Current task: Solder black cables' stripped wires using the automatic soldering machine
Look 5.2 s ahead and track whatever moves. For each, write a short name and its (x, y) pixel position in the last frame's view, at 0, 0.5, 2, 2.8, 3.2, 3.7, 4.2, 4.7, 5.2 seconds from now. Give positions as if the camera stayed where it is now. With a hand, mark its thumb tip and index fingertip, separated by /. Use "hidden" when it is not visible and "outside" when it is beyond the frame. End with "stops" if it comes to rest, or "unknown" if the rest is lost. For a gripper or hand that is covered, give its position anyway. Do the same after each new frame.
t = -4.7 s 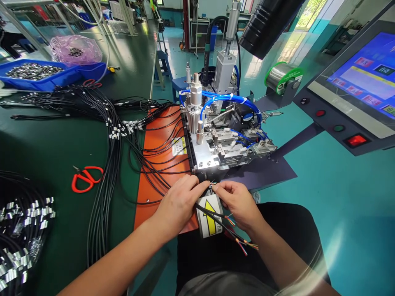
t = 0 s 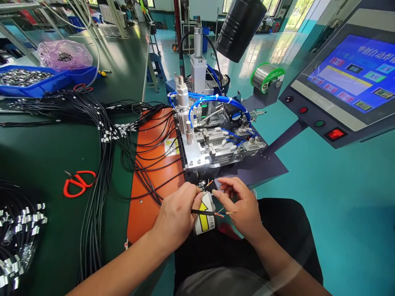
left hand: (200, 196)/(198, 202) (196, 194)/(193, 200) (201, 195)/(200, 197) (200, 195)/(201, 199) (200, 195)/(200, 199) (200, 194)/(199, 199) (202, 199)/(203, 200) (202, 198)/(201, 202) (191, 203)/(204, 193)
right hand: (218, 192)/(218, 182) (216, 195)/(212, 181) (210, 190)/(207, 192) (209, 190)/(206, 189) (208, 191)/(205, 191) (206, 190)/(204, 191) (205, 189)/(202, 189) (211, 182)/(210, 187) (210, 181)/(211, 189)

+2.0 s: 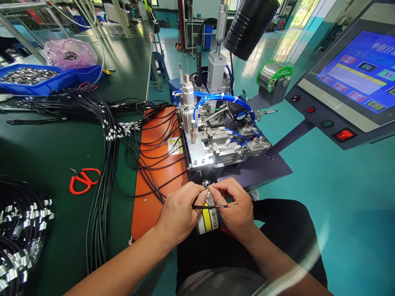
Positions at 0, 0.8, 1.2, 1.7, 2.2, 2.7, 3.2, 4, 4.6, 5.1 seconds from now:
bunch of black cables with stripped wire ends: (198, 206) (197, 209) (198, 209) (197, 209) (198, 210) (199, 210) (199, 214) (198, 198) stops
left hand: (204, 194)/(204, 197) (203, 194)/(204, 198) (204, 195)/(204, 198) (204, 194)/(203, 198) (206, 198)/(207, 199) (205, 197)/(204, 201) (195, 202)/(208, 192) (186, 197)/(201, 184) (190, 193)/(200, 185) (189, 194)/(200, 184)
right hand: (214, 190)/(211, 191) (213, 189)/(210, 189) (212, 190)/(209, 190) (210, 189)/(208, 190) (208, 189)/(205, 188) (215, 181)/(214, 186) (214, 180)/(215, 188) (211, 177)/(210, 184) stops

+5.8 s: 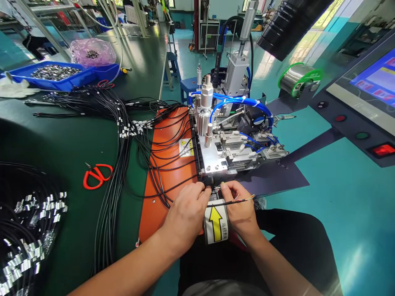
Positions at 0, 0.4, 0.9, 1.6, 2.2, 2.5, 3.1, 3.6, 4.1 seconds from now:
left hand: (202, 200)/(210, 192) (204, 201)/(211, 195) (195, 214)/(212, 197) (195, 211)/(212, 196) (204, 202)/(212, 199) (205, 202)/(212, 199) (202, 204)/(212, 199) (200, 206)/(211, 199) (194, 204)/(205, 200)
right hand: (222, 185)/(221, 193) (222, 184)/(221, 192) (224, 187)/(220, 196) (221, 193)/(221, 199) (224, 188)/(224, 195) (223, 185)/(222, 186) (222, 183)/(223, 192) stops

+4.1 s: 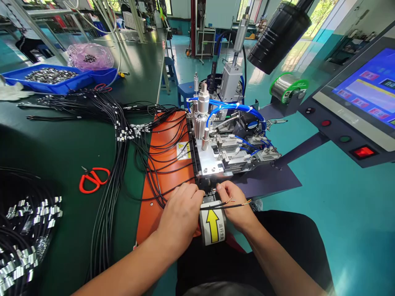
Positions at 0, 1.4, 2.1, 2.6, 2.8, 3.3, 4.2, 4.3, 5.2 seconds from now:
bunch of black cables with stripped wire ends: (204, 208) (210, 214) (207, 211) (208, 211) (208, 210) (208, 211) (207, 207) (207, 207) (210, 209)
left hand: (191, 206)/(202, 202) (209, 214)/(219, 210) (212, 202)/(210, 211) (211, 201)/(210, 211) (211, 202)/(210, 212) (211, 202)/(208, 214) (214, 203)/(207, 213) (214, 203)/(206, 215) (214, 206)/(211, 216)
right hand: (218, 184)/(220, 195) (221, 208)/(219, 206) (229, 202)/(227, 190) (228, 202)/(224, 193) (230, 204)/(224, 193) (230, 203)/(224, 192) (225, 200)/(222, 202) (225, 200)/(221, 200) (228, 196)/(225, 197)

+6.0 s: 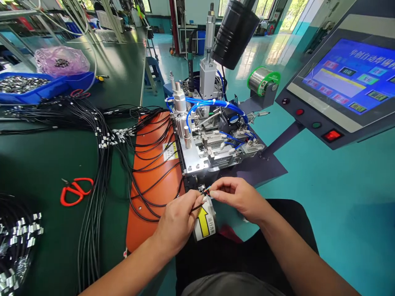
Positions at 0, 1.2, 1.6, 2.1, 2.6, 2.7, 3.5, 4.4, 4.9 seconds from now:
bunch of black cables with stripped wire ends: (196, 206) (195, 203) (197, 205) (197, 205) (196, 204) (195, 204) (197, 205) (192, 197) (192, 197)
left hand: (201, 201)/(200, 208) (200, 200)/(196, 211) (201, 201)/(199, 210) (200, 202)/(199, 210) (200, 200)/(196, 211) (199, 200)/(195, 211) (201, 201)/(198, 210) (185, 197)/(197, 195) (182, 196)/(196, 191)
right hand: (213, 194)/(211, 193) (203, 189)/(204, 193) (214, 183)/(213, 189) (206, 193)/(207, 195) (203, 191)/(206, 192) (202, 190)/(204, 192) (210, 183)/(209, 188) (208, 182)/(210, 190) (206, 181)/(207, 189)

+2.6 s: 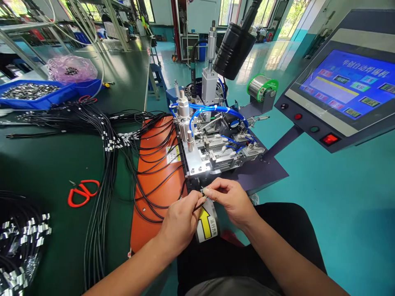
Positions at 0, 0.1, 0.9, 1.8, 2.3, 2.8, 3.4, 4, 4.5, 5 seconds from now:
bunch of black cables with stripped wire ends: (198, 206) (198, 205) (200, 206) (195, 199) (194, 199) (194, 198) (193, 198) (194, 199) (196, 203) (197, 205)
left hand: (202, 202)/(198, 212) (202, 202)/(197, 212) (203, 203)/(201, 212) (187, 199)/(199, 197) (184, 198)/(198, 193) (184, 198)/(197, 193) (185, 198)/(197, 193) (184, 198)/(197, 193) (186, 199)/(196, 194) (190, 199)/(196, 195)
right hand: (205, 193)/(208, 194) (204, 191)/(206, 194) (212, 185)/(211, 190) (210, 184)/(212, 192) (207, 184)/(209, 191) (207, 184)/(209, 191) (208, 184)/(208, 191) (208, 184)/(208, 191) (208, 184)/(208, 191) (211, 187)/(209, 197)

